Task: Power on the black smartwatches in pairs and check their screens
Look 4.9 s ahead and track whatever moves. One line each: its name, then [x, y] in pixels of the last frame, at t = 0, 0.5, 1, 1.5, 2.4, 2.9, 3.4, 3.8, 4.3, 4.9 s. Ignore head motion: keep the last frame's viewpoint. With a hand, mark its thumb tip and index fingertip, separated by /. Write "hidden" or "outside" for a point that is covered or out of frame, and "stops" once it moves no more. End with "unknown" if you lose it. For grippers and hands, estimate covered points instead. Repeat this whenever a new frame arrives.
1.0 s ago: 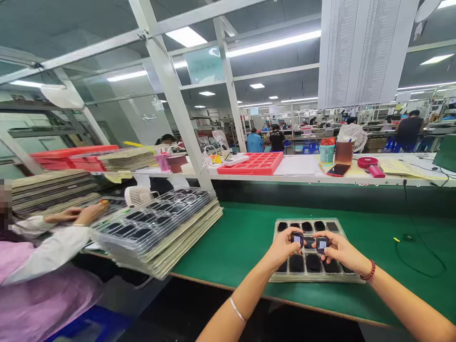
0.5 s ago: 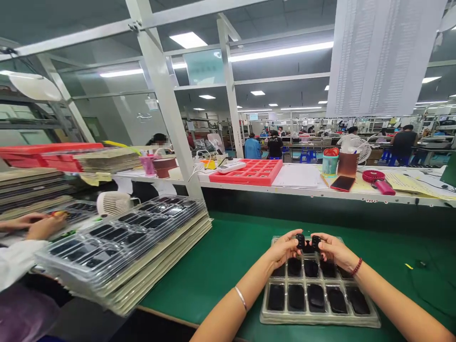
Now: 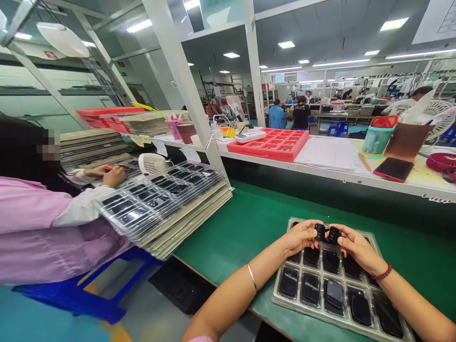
black smartwatch: [320, 232] [322, 234] [321, 233] [310, 234] hidden hidden hidden [316, 229] stops
black smartwatch: [333, 235] [334, 237] [335, 234] [347, 238] hidden hidden hidden [349, 234] stops
left hand: [319, 234]/[323, 225] [321, 238]/[324, 229] [323, 241]/[324, 228] [313, 235]/[316, 235] unknown
right hand: [337, 240]/[330, 228] [337, 243]/[329, 230] [336, 241]/[329, 227] [345, 236]/[340, 235] unknown

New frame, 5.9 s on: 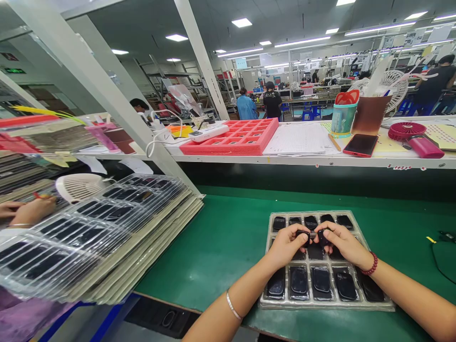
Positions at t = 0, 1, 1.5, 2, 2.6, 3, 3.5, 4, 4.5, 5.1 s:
left hand: [309, 237]/[311, 233] [305, 235]/[308, 226] stops
right hand: [321, 233]/[316, 234] [321, 239]/[311, 232] [323, 231]/[314, 231] [321, 237]/[313, 232] [320, 237]/[313, 233] [321, 238]/[312, 227] [319, 239]/[311, 229] [320, 241]/[311, 230] stops

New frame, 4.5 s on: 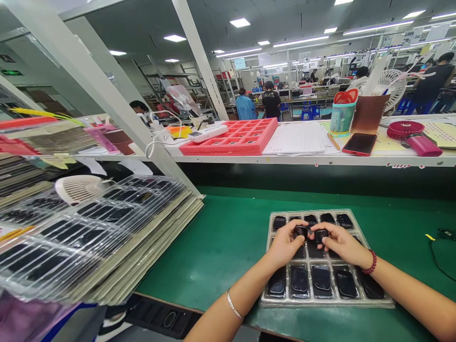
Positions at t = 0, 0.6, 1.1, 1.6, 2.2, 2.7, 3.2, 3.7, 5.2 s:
black smartwatch: [321, 236] [321, 235] [321, 235] [321, 235] [321, 235] [322, 236] [321, 235] [320, 227] [325, 236]
left hand: [304, 240]/[309, 224] [303, 241]/[308, 223] [303, 241]/[308, 224] [305, 240]/[308, 224] [305, 238]/[308, 224] [305, 240]/[308, 223] [302, 242]/[307, 220] [306, 234]/[305, 216] [312, 245]/[308, 224]
right hand: [319, 241]/[311, 231] [322, 242]/[312, 230] [322, 243]/[312, 230] [322, 243]/[311, 230] [321, 244]/[311, 230] [321, 242]/[311, 229] [326, 247]/[311, 227] [321, 234]/[313, 218] [318, 246]/[312, 231]

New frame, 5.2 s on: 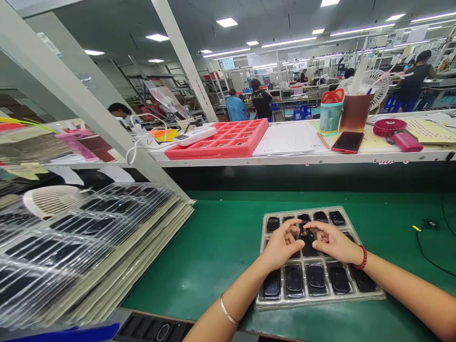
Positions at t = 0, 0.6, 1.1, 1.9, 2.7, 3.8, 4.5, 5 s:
black smartwatch: hidden hidden hidden [323, 229] [307, 226] [309, 231] stops
black smartwatch: hidden hidden hidden [349, 228] [324, 222] [329, 229] [326, 231] [326, 231]
left hand: [305, 245]/[302, 224] [300, 241]/[303, 225] [293, 239]/[297, 234] [328, 236]/[330, 230] [309, 226]/[311, 214] [311, 231]/[315, 223] stops
right hand: [312, 245]/[305, 230] [315, 241]/[306, 230] [312, 236]/[306, 238] [344, 230]/[347, 227] [328, 224]/[319, 214] [327, 224]/[321, 223] [323, 230]/[318, 228] [322, 232]/[316, 229]

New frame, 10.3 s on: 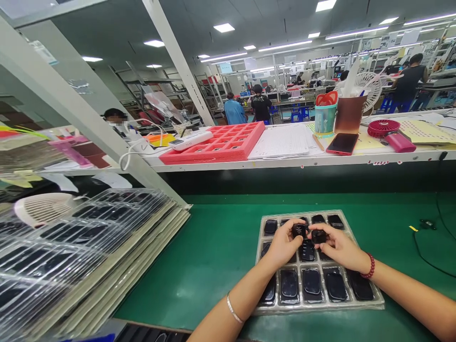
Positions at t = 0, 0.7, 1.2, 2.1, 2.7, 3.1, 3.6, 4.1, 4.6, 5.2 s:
left hand: [302, 239]/[306, 223] [302, 237]/[307, 224] [303, 238]/[307, 224] [305, 238]/[307, 225] [308, 235]/[310, 233] [303, 228]/[308, 225] [305, 239]/[309, 222] [305, 241]/[308, 224] [304, 241]/[307, 225] [305, 236]/[311, 227]
right hand: [319, 244]/[309, 228] [322, 246]/[309, 227] [319, 240]/[310, 226] [320, 242]/[309, 228] [320, 234]/[312, 234] [318, 237]/[315, 239] [318, 241]/[313, 231] [320, 244]/[311, 229] [321, 242]/[311, 229] [321, 241]/[312, 234]

